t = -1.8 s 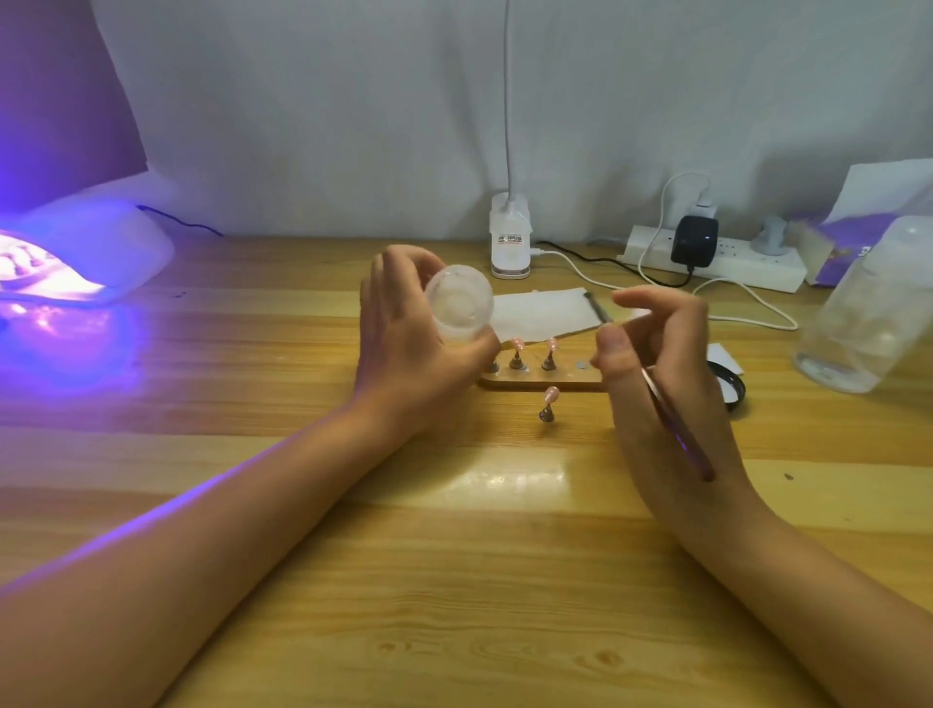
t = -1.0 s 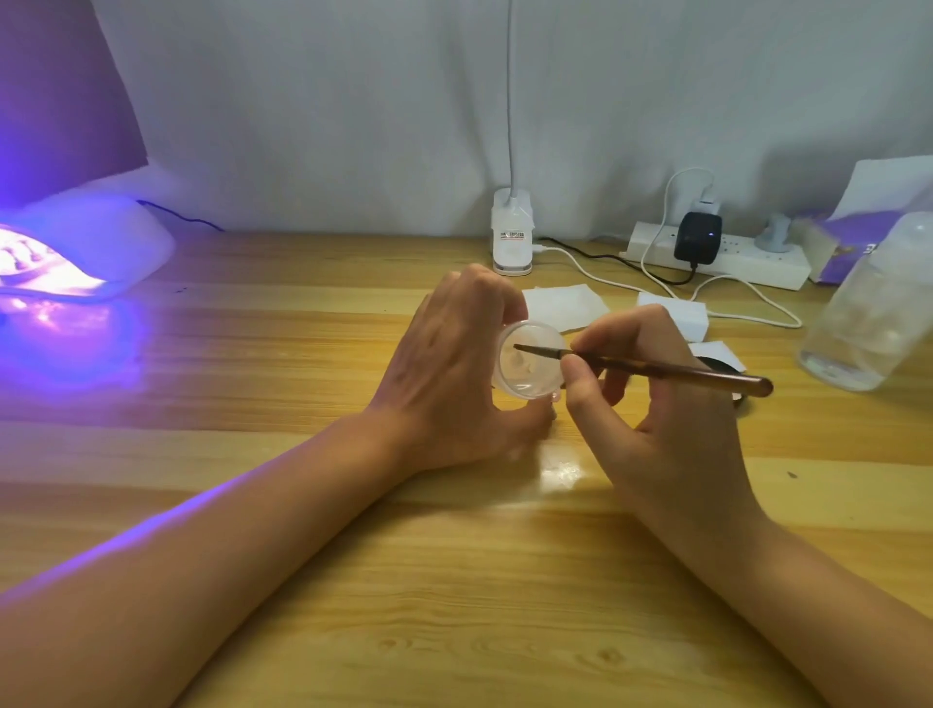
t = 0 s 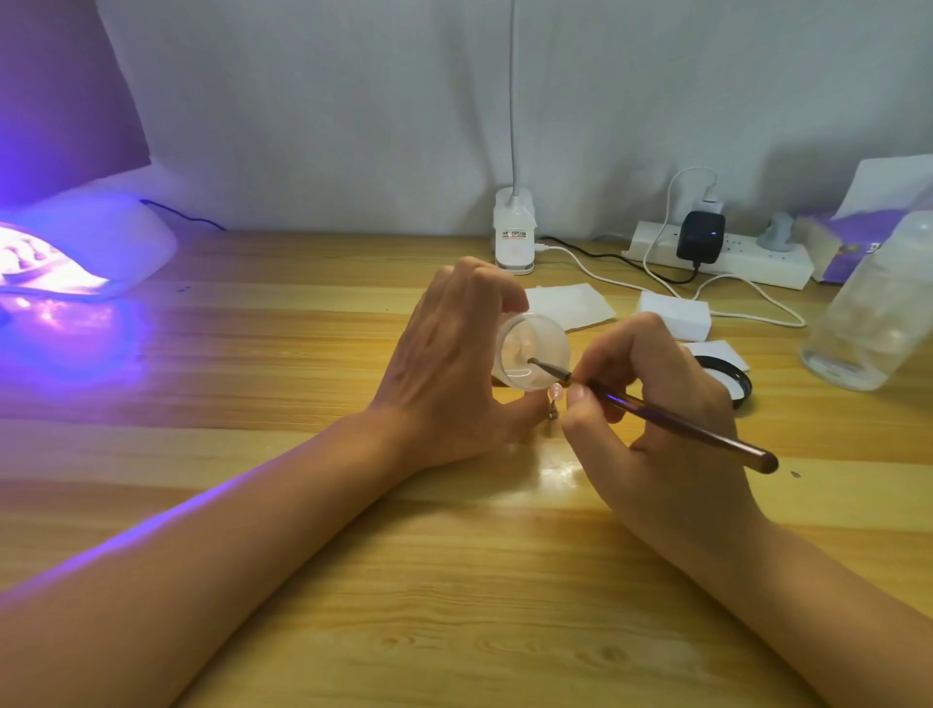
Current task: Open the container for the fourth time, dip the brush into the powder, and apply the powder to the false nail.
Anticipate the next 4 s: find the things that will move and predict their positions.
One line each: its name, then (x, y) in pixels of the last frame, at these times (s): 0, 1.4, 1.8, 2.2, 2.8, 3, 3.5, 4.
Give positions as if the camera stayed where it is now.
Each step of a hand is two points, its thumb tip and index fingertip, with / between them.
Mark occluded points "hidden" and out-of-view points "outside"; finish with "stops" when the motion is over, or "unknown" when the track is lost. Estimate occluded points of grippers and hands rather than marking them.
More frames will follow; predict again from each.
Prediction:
small translucent jar: (531, 352) (524, 338) (520, 331) (459, 292) (435, 307) (437, 308) (437, 316) (437, 316)
brown nail brush: (652, 413) (636, 413) (639, 417) (693, 387) (691, 388) (694, 389) (736, 389) (711, 394)
left hand: (545, 383)/(506, 310) (527, 369)/(508, 300) (528, 363)/(503, 298) (499, 316)/(444, 269) (460, 322)/(413, 281) (466, 320)/(413, 273) (567, 409)/(560, 390) (554, 403)/(558, 394)
right hand: (570, 388)/(578, 378) (556, 389)/(568, 377) (560, 382)/(569, 366) (604, 357)/(587, 344) (587, 340)/(591, 347) (590, 342)/(594, 346) (595, 350)/(612, 364) (576, 364)/(598, 379)

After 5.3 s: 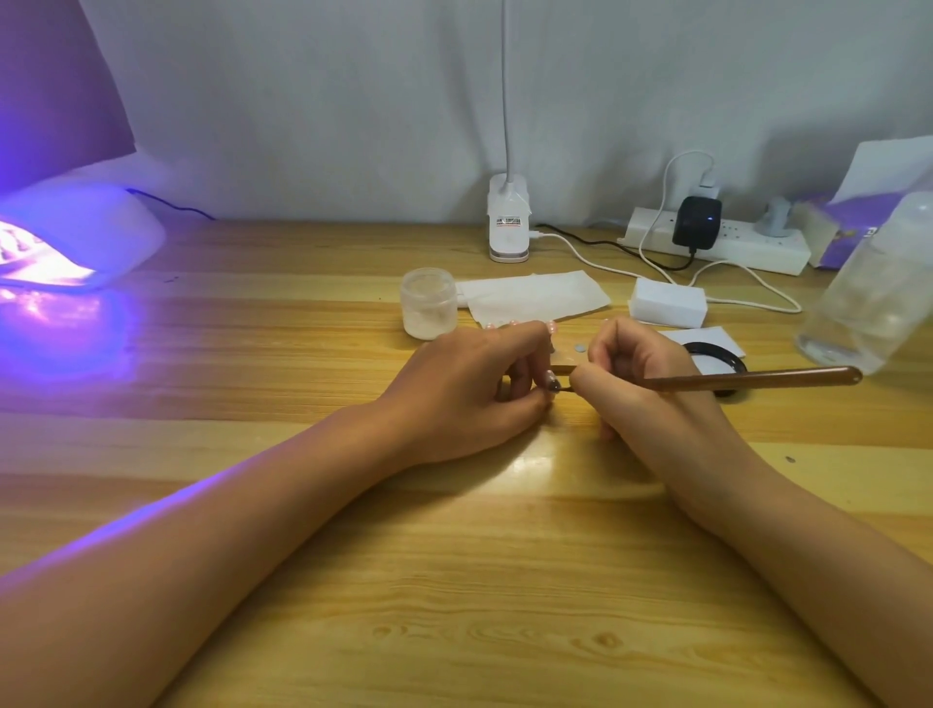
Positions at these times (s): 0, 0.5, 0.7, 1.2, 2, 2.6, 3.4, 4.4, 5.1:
right hand: (566, 370)/(586, 378) (572, 352)/(593, 366) (572, 352)/(591, 367) (564, 367)/(585, 378) (571, 354)/(591, 367) (572, 354)/(594, 369) (569, 354)/(590, 362) (565, 351)/(587, 364) (559, 363)/(582, 373)

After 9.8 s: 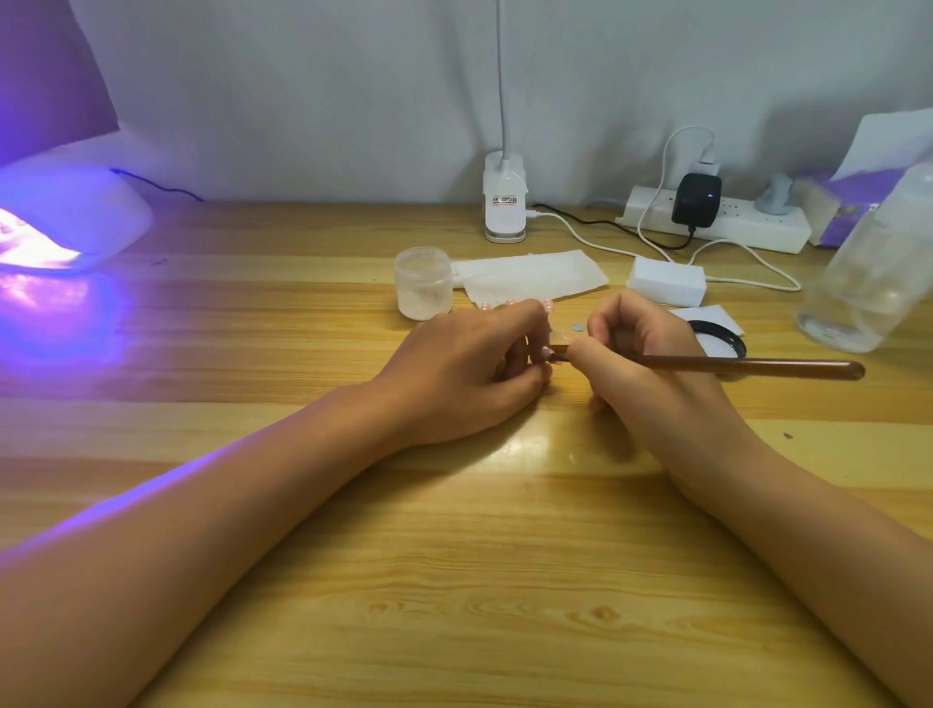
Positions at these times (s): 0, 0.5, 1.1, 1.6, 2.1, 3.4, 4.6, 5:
brown nail brush: (706, 365) (702, 364) (703, 361) (703, 362) (711, 361) (701, 358) (747, 371) (671, 390)
pink false nail on metal peg: (547, 353) (548, 355) (547, 354) (548, 354) (547, 354) (548, 355) (561, 355) (562, 328)
left hand: (547, 369)/(543, 355) (548, 368)/(545, 355) (545, 368)/(547, 350) (543, 367)/(545, 348) (544, 367)/(544, 351) (546, 367)/(541, 353) (565, 354)/(552, 346) (553, 333)/(553, 326)
right hand: (566, 339)/(589, 349) (564, 345)/(588, 353) (563, 350)/(585, 355) (557, 353)/(580, 360) (563, 341)/(586, 351) (560, 343)/(586, 350) (632, 264)/(626, 283) (566, 324)/(572, 295)

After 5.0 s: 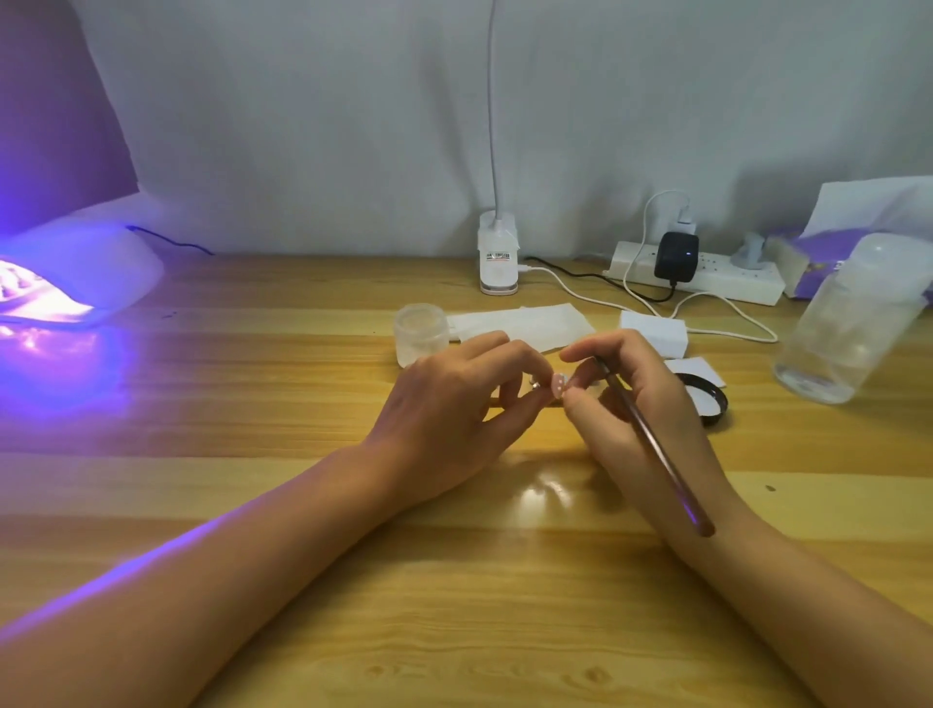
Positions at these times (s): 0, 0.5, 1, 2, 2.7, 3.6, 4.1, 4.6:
brown nail brush: (655, 445) (648, 452) (640, 429) (675, 434) (663, 442) (663, 444) (667, 439) (628, 471)
wooden nail stand holder: (548, 391) (548, 391) (544, 389) (549, 394) (548, 398) (544, 400) (545, 398) (529, 403)
pink false nail on metal peg: (551, 384) (569, 367) (584, 362) (577, 379) stops
left hand: (543, 388)/(543, 382) (540, 383)/(535, 336) (525, 397)/(513, 343) (540, 403)/(549, 367) (533, 411)/(553, 375) (537, 409)/(553, 371) (537, 409)/(553, 376) (531, 412)/(525, 378)
right hand: (555, 381)/(560, 354) (561, 379)/(572, 351) (583, 367)/(587, 340) (591, 359)/(586, 327) (559, 398)/(584, 386) (561, 398)/(574, 389) (563, 397)/(573, 391) (537, 420)/(545, 402)

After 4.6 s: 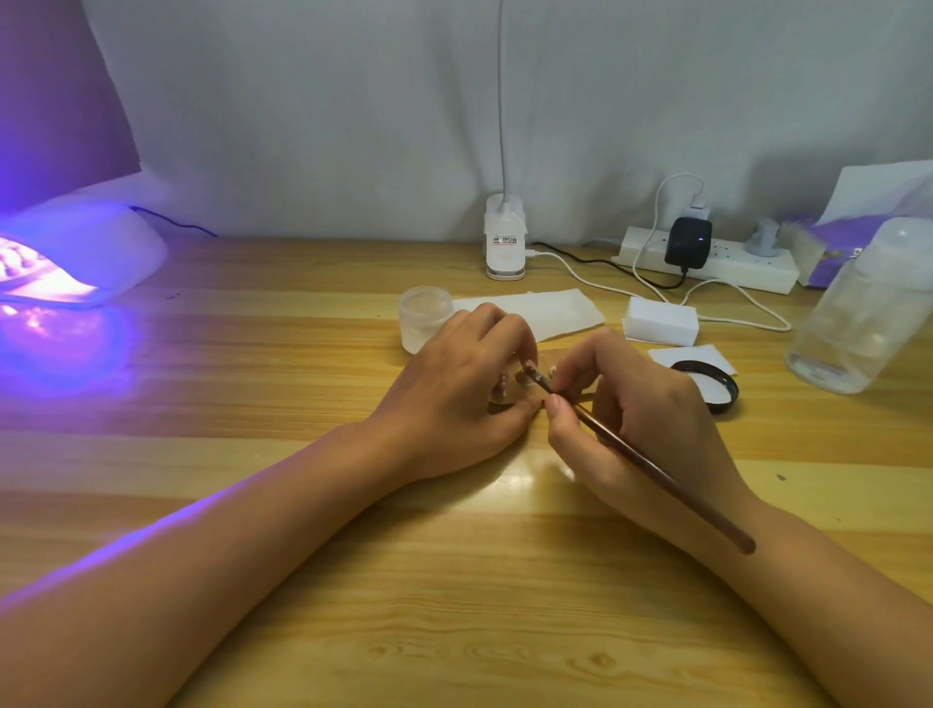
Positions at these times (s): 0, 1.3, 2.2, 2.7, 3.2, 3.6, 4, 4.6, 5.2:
brown nail brush: (637, 457) (644, 462) (624, 470) (651, 414) (632, 394) (638, 387) (648, 383) (618, 416) (592, 441)
wooden nail stand holder: (536, 387) (536, 389) (523, 393) (555, 386) (555, 387) (555, 387) (556, 387) (548, 377) (526, 372)
pink false nail on metal peg: hidden hidden (616, 360) (616, 360) (616, 360) (616, 360) (617, 363) (582, 369) (559, 407)
left hand: (537, 397)/(532, 362) (537, 398)/(530, 358) (538, 404)/(530, 366) (542, 398)/(532, 363) (544, 396)/(531, 364) (543, 398)/(532, 362) (542, 399)/(532, 363) (538, 379)/(527, 326) (541, 376)/(538, 317)
right hand: (544, 405)/(553, 386) (550, 406)/(555, 388) (533, 414)/(537, 397) (584, 343)/(584, 328) (592, 362)/(591, 330) (601, 379)/(608, 322) (609, 370)/(615, 322) (574, 378)/(572, 342) (542, 415)/(541, 365)

